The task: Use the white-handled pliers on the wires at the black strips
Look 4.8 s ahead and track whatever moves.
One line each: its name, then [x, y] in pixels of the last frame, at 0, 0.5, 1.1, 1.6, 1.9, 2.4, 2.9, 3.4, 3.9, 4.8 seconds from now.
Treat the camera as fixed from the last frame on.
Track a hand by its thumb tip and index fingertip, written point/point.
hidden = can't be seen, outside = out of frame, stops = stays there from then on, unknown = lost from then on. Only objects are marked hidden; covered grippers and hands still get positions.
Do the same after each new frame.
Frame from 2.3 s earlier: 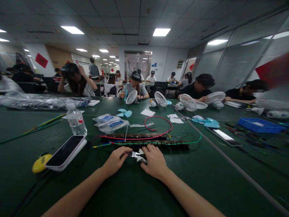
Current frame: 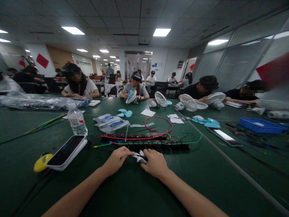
left hand: [128, 153]/[136, 153] [128, 153]/[134, 149] [127, 152]/[132, 148] [128, 152]/[132, 148] [128, 153]/[132, 149] [128, 153]/[132, 149] [127, 153]/[132, 149] [128, 153]/[132, 150] stops

